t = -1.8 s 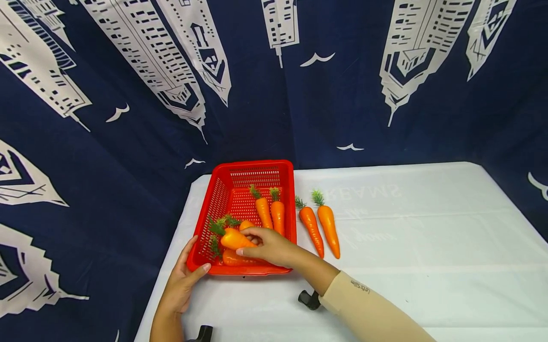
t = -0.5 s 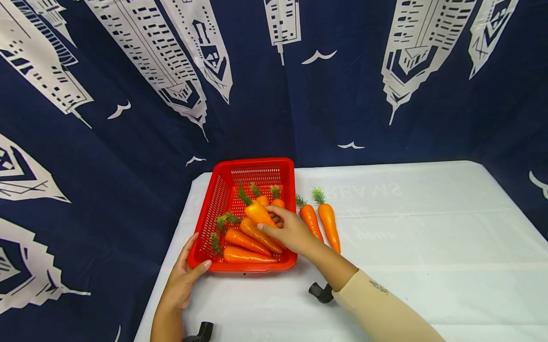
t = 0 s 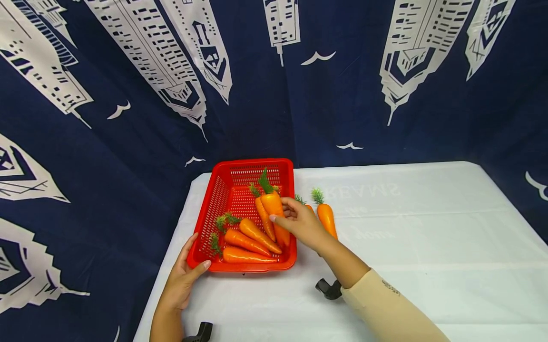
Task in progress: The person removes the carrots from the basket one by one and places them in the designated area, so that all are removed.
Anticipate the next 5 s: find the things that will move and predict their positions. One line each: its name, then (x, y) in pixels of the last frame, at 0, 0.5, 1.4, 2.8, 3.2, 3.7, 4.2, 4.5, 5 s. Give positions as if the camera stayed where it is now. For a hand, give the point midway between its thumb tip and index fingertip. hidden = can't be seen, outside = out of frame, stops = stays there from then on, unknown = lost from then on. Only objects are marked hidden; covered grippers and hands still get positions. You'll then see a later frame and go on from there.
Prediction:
toy carrot with broad green leaves: (276, 213) (292, 209) (318, 215) (339, 222) (338, 224) (338, 225) (341, 224) (344, 225) (346, 225)
right hand: (277, 210) (291, 204) (320, 208) (344, 215) (344, 217) (346, 217) (351, 213) (350, 208) (338, 206)

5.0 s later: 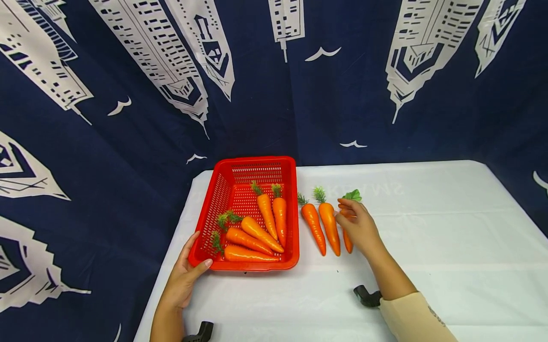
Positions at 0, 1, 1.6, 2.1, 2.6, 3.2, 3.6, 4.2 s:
right hand: (342, 206) (308, 214) (289, 222) (272, 228) (259, 232) (250, 241) (246, 250) (247, 254)

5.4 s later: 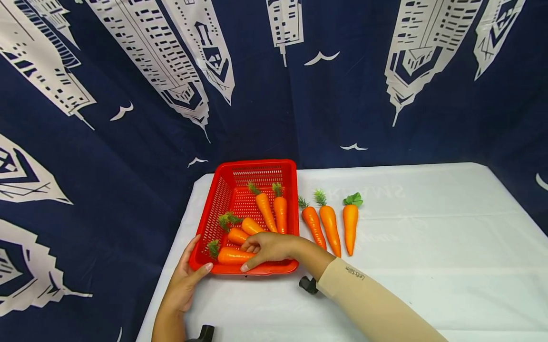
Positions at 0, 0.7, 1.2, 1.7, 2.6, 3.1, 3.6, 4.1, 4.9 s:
orange toy carrot with feathery top: (241, 257) (239, 256) (238, 249) (239, 243) (246, 226) (255, 212) (266, 209) (282, 206) (312, 205)
right hand: (247, 260) (247, 258) (246, 249) (247, 243) (252, 227) (261, 215) (272, 210) (288, 208) (316, 206)

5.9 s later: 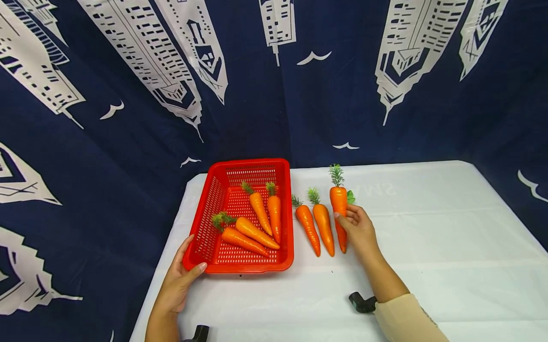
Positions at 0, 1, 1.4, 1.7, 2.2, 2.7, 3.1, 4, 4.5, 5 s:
orange toy carrot with feathery top: (340, 210) (350, 224) stops
right hand: (345, 209) (357, 217) (355, 217) (355, 219) (358, 219) (362, 213) (360, 208) (340, 207) (323, 213) (308, 219)

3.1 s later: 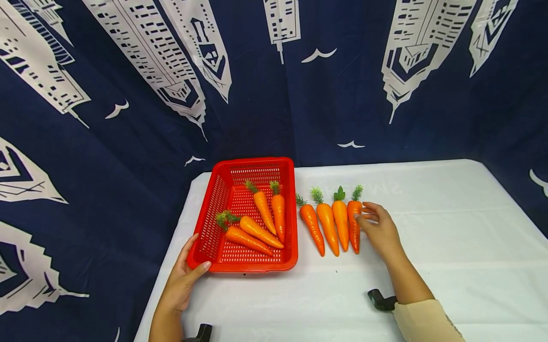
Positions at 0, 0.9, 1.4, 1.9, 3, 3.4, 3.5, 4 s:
right hand: (366, 207) (345, 207) (327, 212) (312, 218) (282, 230) (274, 230) (272, 231) (262, 232)

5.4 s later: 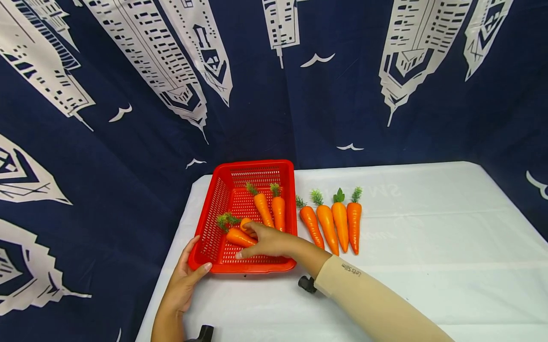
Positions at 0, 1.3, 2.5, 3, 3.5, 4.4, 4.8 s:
orange toy carrot with feathery top: (247, 241) (240, 258) (236, 255) (235, 250) (235, 245) (245, 232) (255, 225)
right hand: (246, 239) (243, 254) (242, 256) (240, 248) (241, 244) (250, 229) (260, 221)

